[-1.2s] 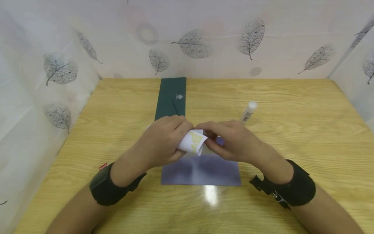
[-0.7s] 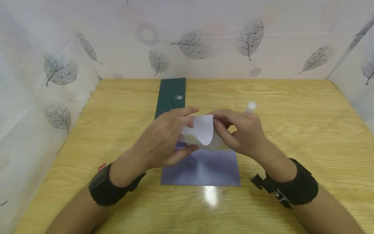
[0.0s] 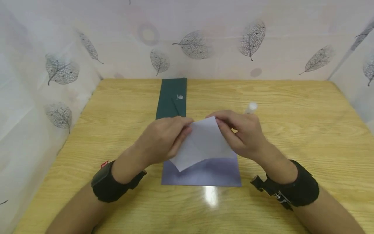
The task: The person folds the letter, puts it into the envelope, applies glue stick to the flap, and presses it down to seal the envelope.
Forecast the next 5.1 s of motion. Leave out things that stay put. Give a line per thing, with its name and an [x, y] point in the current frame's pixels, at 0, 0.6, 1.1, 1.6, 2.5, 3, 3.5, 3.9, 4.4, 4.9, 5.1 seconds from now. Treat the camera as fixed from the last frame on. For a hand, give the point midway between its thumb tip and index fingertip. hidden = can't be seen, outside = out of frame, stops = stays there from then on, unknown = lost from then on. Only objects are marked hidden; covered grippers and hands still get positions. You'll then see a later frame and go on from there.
white folded paper letter: [200, 140] [200, 153] [196, 135] [194, 114] [204, 116] [203, 119] [202, 123] [204, 123] [209, 123] stops
purple envelope: [203, 169] [203, 169] [203, 169] [203, 169] [203, 169] [203, 165] [201, 167] [205, 164] [207, 159] stops
left hand: [191, 127] [193, 143] [181, 125] [177, 112] [189, 166] [186, 169] [184, 168] [187, 162] [190, 157] [189, 153] [189, 153]
right hand: [213, 121] [207, 133] [208, 124] [216, 115] [218, 111] [216, 113] [213, 115] [215, 114] [220, 113] [223, 112] [223, 114]

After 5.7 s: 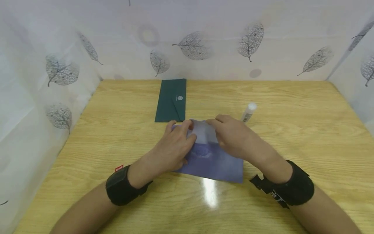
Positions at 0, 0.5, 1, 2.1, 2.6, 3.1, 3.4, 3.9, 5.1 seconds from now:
white folded paper letter: [206, 135] [199, 139] [200, 140] [215, 143] [213, 150] [208, 159] stops
purple envelope: [206, 157] [205, 156] [206, 156] [208, 154] [202, 156] [197, 161] stops
white glue stick: [248, 114] [248, 114] [248, 114] [248, 114] [248, 114] [248, 114] [248, 114] [248, 114] [220, 111]
white glue stick cap: [252, 107] [252, 107] [252, 107] [252, 107] [252, 107] [252, 107] hidden hidden [234, 110]
left hand: [187, 153] [187, 152] [188, 151] [194, 146] [192, 155] [189, 159] [189, 159] [189, 160] [200, 141]
right hand: [212, 127] [208, 139] [211, 140] [212, 127] [213, 139] [213, 146] [227, 112] [242, 103] [223, 111]

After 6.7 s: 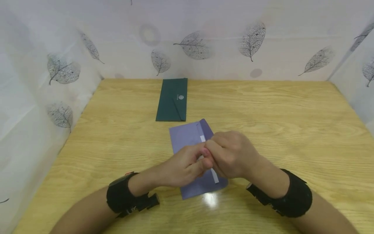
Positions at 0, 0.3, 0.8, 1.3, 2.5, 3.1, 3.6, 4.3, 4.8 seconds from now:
white glue stick: [202, 157] [203, 156] [200, 151] [189, 128] [194, 129] [192, 126] [192, 125] [189, 129] [191, 125]
left hand: [210, 165] [214, 161] [209, 144] [194, 120] [196, 122] [194, 127] [194, 125] [181, 115] [183, 116]
right hand: [209, 153] [212, 151] [227, 132] [209, 132] [217, 127] [198, 140] [201, 142] [203, 141] [203, 139]

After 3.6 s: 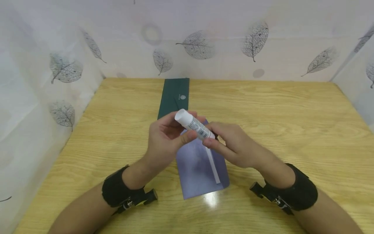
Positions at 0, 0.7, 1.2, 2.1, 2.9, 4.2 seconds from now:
left hand: [196, 125] [183, 115] [186, 115] [183, 119] [185, 122] [185, 116]

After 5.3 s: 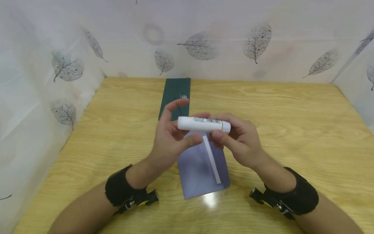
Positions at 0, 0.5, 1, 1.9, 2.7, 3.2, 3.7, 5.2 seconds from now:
white folded paper letter: [212, 160] [212, 160] [214, 159] [220, 179] stops
purple envelope: [200, 162] [200, 162] [201, 162] [206, 175] stops
white glue stick: [203, 125] [218, 113] [218, 122] [206, 150] [208, 160] [209, 166] [207, 157] [206, 159]
left hand: [194, 119] [195, 144] [189, 149] [192, 164] stops
right hand: [211, 127] [224, 114] [218, 121] [201, 152] [205, 165] [206, 171] [204, 160] [204, 163]

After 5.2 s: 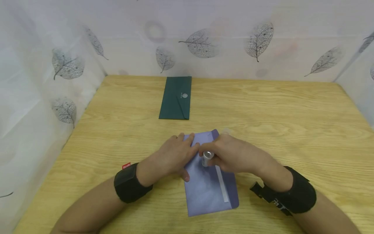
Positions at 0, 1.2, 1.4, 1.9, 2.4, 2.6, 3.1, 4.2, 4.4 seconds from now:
white glue stick: [207, 158] [206, 156] [205, 154] [208, 132] [202, 129] [203, 132] [195, 130] [199, 140] [197, 135]
left hand: [192, 165] [195, 163] [195, 162] [197, 157] [215, 136] [210, 131] [203, 132] [208, 141] [205, 138]
right hand: [205, 161] [201, 157] [200, 154] [207, 132] [212, 133] [213, 137] [212, 133] [215, 149] [211, 148]

